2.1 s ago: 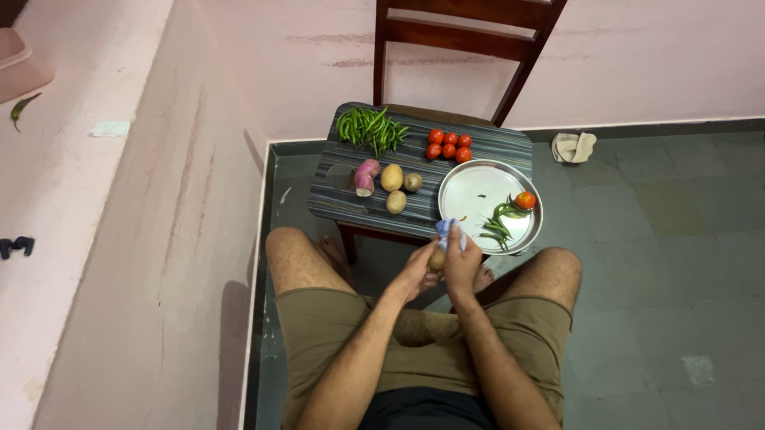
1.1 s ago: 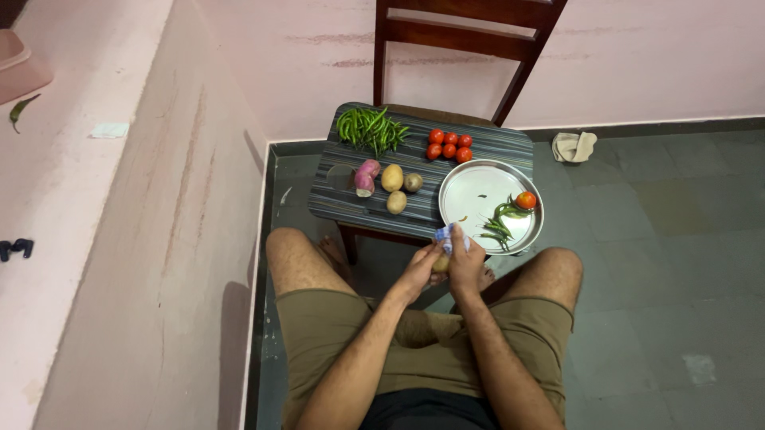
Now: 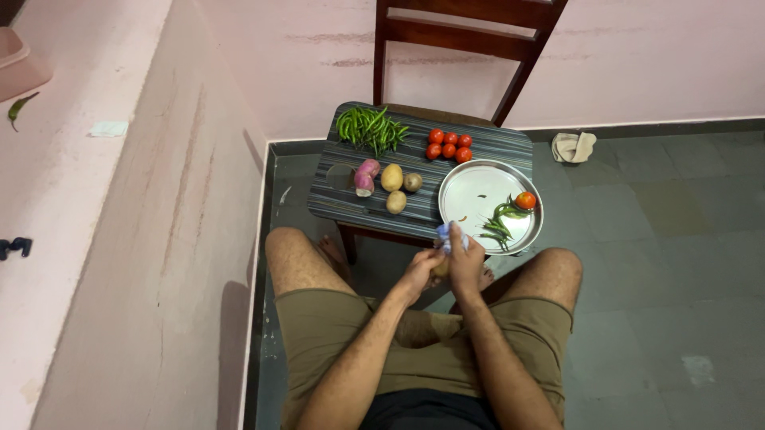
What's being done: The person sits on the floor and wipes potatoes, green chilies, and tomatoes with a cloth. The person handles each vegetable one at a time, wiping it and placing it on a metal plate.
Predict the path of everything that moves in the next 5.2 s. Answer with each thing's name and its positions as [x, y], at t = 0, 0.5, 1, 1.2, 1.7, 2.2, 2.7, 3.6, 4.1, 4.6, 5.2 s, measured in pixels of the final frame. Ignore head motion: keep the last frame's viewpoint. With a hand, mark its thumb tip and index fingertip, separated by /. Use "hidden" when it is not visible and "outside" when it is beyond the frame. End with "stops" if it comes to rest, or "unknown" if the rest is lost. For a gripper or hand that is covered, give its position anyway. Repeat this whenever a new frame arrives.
yellow-brown potato: [440, 268] [439, 252] [442, 252] [443, 251] [447, 251] [448, 257] [449, 264] [439, 266] [438, 252] stops
blue and white checked cloth: [448, 236] [461, 231] [429, 240] [431, 237] [462, 231] [434, 236] [467, 236] [445, 240] [465, 239] [431, 238] [464, 239]
left hand: [442, 252]/[450, 259] [433, 238]/[442, 249] [427, 239]/[443, 257] [427, 240]/[437, 256] [442, 248]/[440, 248] [428, 240]/[434, 261] [449, 250]/[455, 266] [440, 248]/[447, 259] [430, 240]/[442, 250] [430, 250]/[439, 260] [436, 240]/[448, 252]
right hand: [455, 227]/[444, 237] [477, 220]/[463, 229] [427, 234]/[431, 237] [435, 231]/[434, 237] [480, 225]/[460, 226] [434, 233]/[435, 238] [483, 226]/[464, 234] [451, 228]/[442, 244] [493, 230]/[468, 226] [431, 233]/[431, 246] [482, 230]/[455, 232]

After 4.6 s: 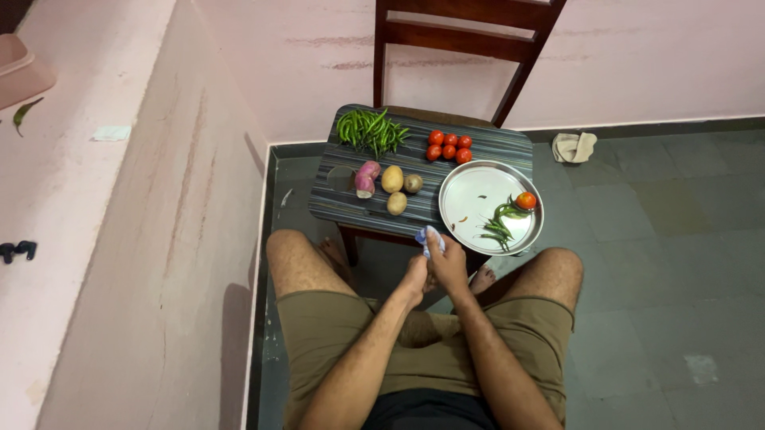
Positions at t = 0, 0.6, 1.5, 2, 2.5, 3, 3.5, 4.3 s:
blue and white checked cloth: [430, 239] [463, 240] [441, 237] [447, 232] [435, 237] [470, 237] [429, 236] [460, 231]
left hand: [429, 251]/[439, 261] [436, 241]/[448, 253] [438, 246]/[439, 258] [429, 242]/[439, 248] [431, 243]/[445, 258] [436, 244]/[450, 251] [425, 242]/[443, 253] [419, 238]/[433, 255]
right hand: [430, 234]/[430, 247] [481, 231]/[454, 233] [445, 229]/[443, 245] [461, 228]/[447, 232] [437, 231]/[439, 240] [492, 228]/[470, 228] [427, 234]/[428, 238] [477, 226]/[459, 223]

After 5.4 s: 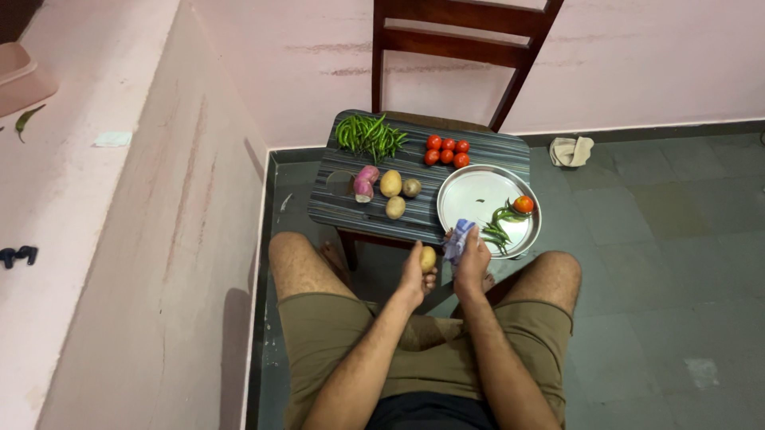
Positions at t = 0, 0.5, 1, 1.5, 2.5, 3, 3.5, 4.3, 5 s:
blue and white checked cloth: [458, 240] [423, 243] [440, 235] [445, 236] [457, 236] [419, 244] [435, 238] [423, 239] [444, 241]
left hand: [418, 242]/[431, 261] [422, 247]/[441, 257] [432, 247]/[443, 262] [414, 242]/[426, 248] [436, 252]/[444, 249] [417, 244]/[429, 252] [425, 244]/[433, 259] [425, 245]/[435, 257] [426, 244]/[433, 250]
right hand: [476, 229]/[456, 231] [422, 240]/[425, 241] [443, 229]/[440, 236] [461, 228]/[442, 232] [472, 229]/[455, 232] [419, 243]/[419, 236] [437, 233]/[436, 241] [429, 239]/[429, 234] [454, 230]/[442, 236]

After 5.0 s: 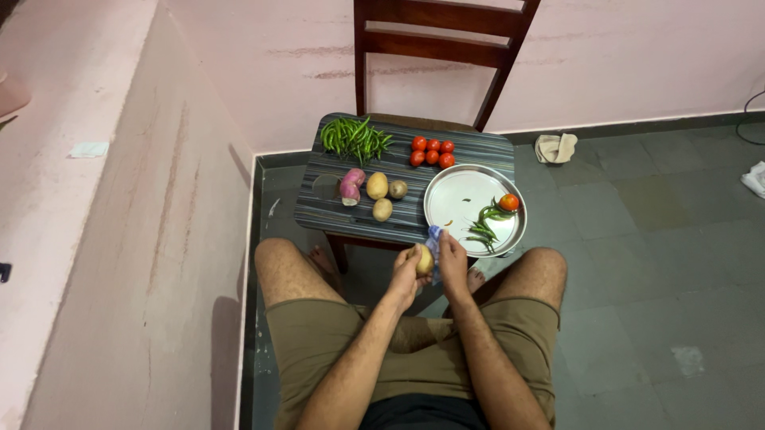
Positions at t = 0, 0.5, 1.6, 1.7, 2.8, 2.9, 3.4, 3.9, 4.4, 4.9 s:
yellow-brown potato: [423, 259] [420, 268] hidden hidden [421, 273] [422, 272] [426, 261] [419, 274] [423, 268] [423, 267]
blue and white checked cloth: [434, 242] [422, 242] [418, 249] [420, 247] [418, 244] [423, 243] [442, 234] [418, 245] [430, 242] [416, 246]
left hand: [416, 246]/[423, 251] [415, 244]/[424, 262] [419, 252]/[426, 269] [418, 254]/[426, 269] [418, 251]/[429, 260] [420, 251]/[427, 264] [417, 249]/[428, 255] [419, 254]/[428, 261] [417, 254]/[425, 265] [414, 255]/[423, 266]
right hand: [444, 231]/[433, 237] [420, 238]/[422, 249] [417, 241]/[423, 255] [418, 241]/[423, 252] [421, 238]/[423, 246] [426, 235]/[424, 247] [453, 225]/[442, 238] [419, 238]/[421, 247] [435, 233]/[436, 243] [415, 241]/[419, 253]

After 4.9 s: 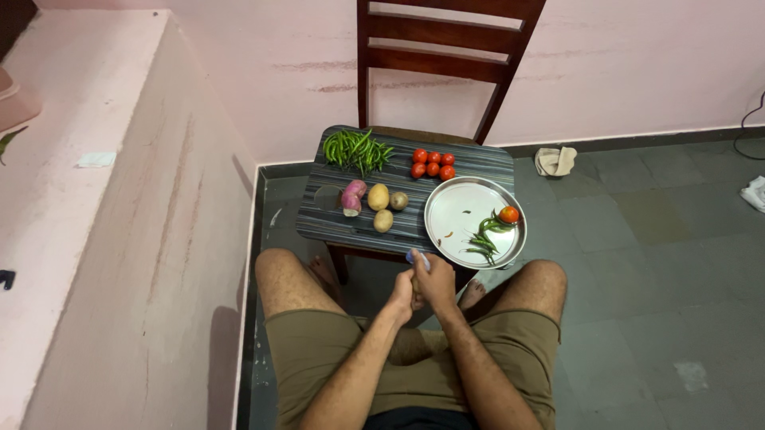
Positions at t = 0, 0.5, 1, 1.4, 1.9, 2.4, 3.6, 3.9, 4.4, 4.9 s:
yellow-brown potato: [423, 279] [423, 277] [424, 276] [426, 275] [428, 275] [429, 274] [428, 254] [416, 221] [413, 213] [406, 208]
blue and white checked cloth: [416, 258] [433, 255] [416, 257] [436, 250] [422, 254] [440, 252] [460, 257] stops
left hand: [414, 266]/[423, 278] [415, 262]/[426, 277] [415, 261]/[428, 274] [421, 256]/[431, 275] [420, 262]/[428, 257] [420, 261]/[432, 270] [444, 258]/[434, 251] [420, 230]/[409, 214] [416, 220]/[412, 199] [413, 210]/[399, 189]
right hand: [415, 253]/[419, 264] [444, 246]/[431, 261] [415, 254]/[420, 257] [442, 240]/[430, 253] [420, 253]/[425, 247] [441, 244]/[432, 249] [484, 239]/[465, 243] stops

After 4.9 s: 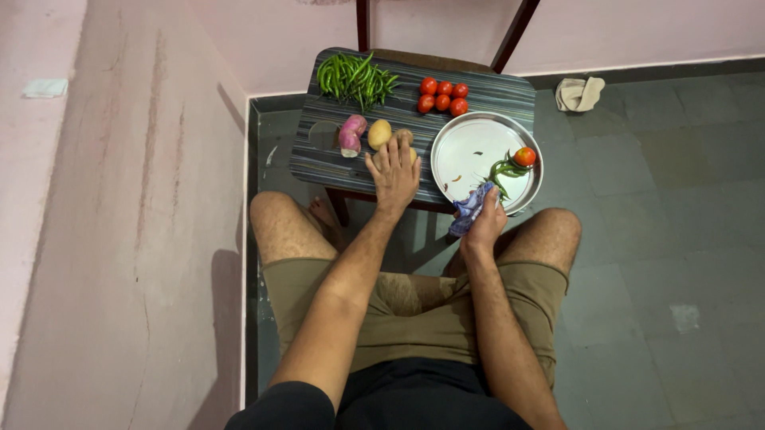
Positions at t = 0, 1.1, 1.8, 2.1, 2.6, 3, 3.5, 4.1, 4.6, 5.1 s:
blue and white checked cloth: [470, 208] [471, 205] [535, 212] [530, 208] [518, 202] [452, 201] [487, 204] [427, 207] [424, 203] [428, 208]
green chili: hidden hidden hidden hidden [494, 145] [456, 193] [444, 215] [430, 197] [424, 201] hidden
left hand: [419, 159]/[403, 135] [424, 164]/[392, 127] [490, 183]/[493, 178] [488, 178]/[491, 177] [486, 161]/[479, 159] [446, 217]/[450, 210] [441, 228]/[438, 229] [424, 225]/[427, 221] [427, 220]/[432, 220] [426, 226]/[429, 235]
right hand: [497, 188]/[475, 192] [497, 184]/[476, 188] [575, 202]/[545, 197] [568, 197]/[539, 192] [558, 201]/[533, 180] [457, 198]/[446, 206] [519, 189]/[494, 179] [433, 206]/[423, 211] [445, 200]/[424, 205] [439, 202]/[427, 210]

